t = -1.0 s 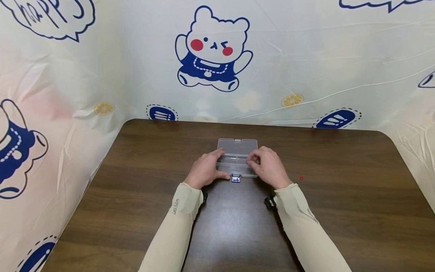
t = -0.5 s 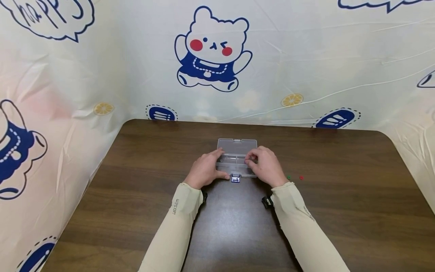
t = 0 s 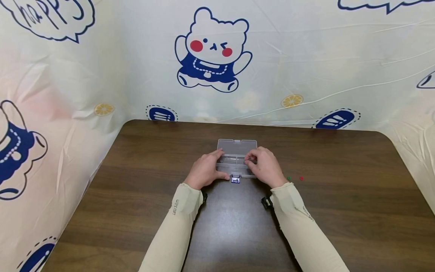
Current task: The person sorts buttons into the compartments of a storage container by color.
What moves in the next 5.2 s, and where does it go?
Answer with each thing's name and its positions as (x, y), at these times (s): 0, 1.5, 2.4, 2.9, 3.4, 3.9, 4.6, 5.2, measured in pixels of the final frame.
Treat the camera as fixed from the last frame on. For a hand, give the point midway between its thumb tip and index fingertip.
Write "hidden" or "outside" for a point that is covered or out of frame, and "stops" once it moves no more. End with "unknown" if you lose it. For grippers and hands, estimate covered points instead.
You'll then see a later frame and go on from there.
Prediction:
right hand: (239, 162) (255, 163) (270, 170) (274, 175) (273, 181) stops

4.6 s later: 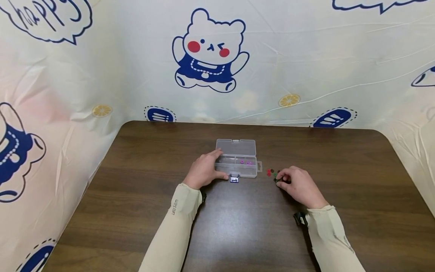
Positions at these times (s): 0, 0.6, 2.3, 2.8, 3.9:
green button: (275, 176) (275, 177) (273, 177) (270, 177) (263, 174)
right hand: (272, 182) (272, 183) (269, 181) (266, 178) (258, 176)

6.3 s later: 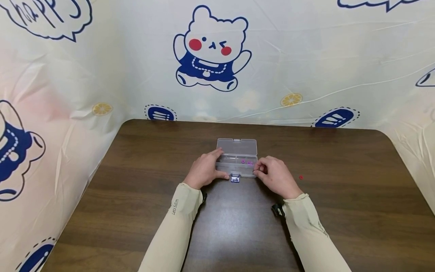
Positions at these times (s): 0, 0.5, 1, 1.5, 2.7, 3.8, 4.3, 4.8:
right hand: (250, 173) (250, 172) (254, 169) (263, 167) (271, 171) stops

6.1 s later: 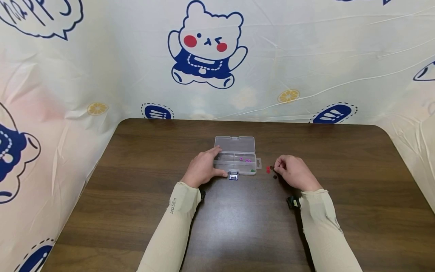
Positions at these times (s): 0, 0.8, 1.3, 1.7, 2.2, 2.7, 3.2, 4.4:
green button: (275, 167) (273, 166) hidden hidden hidden hidden hidden (249, 167)
right hand: (271, 169) (269, 166) (266, 166) (264, 166) (261, 165) (258, 165) (254, 166) (244, 167)

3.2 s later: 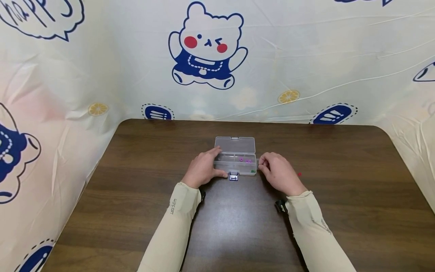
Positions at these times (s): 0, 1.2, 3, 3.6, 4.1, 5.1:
right hand: (254, 167) (245, 168) (246, 168) (255, 166) (266, 167) (277, 171)

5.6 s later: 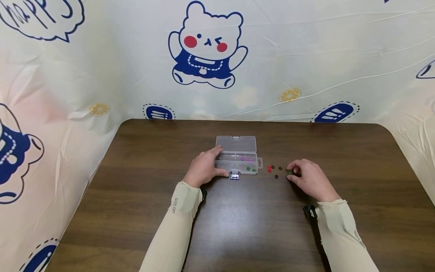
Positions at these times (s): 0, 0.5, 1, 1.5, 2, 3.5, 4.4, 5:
green button: (289, 173) (289, 173) (289, 173) (289, 172) (288, 172) (281, 168) hidden hidden
right hand: (282, 174) (283, 174) (283, 174) (283, 175) (283, 175) (277, 171) (267, 168) (261, 166)

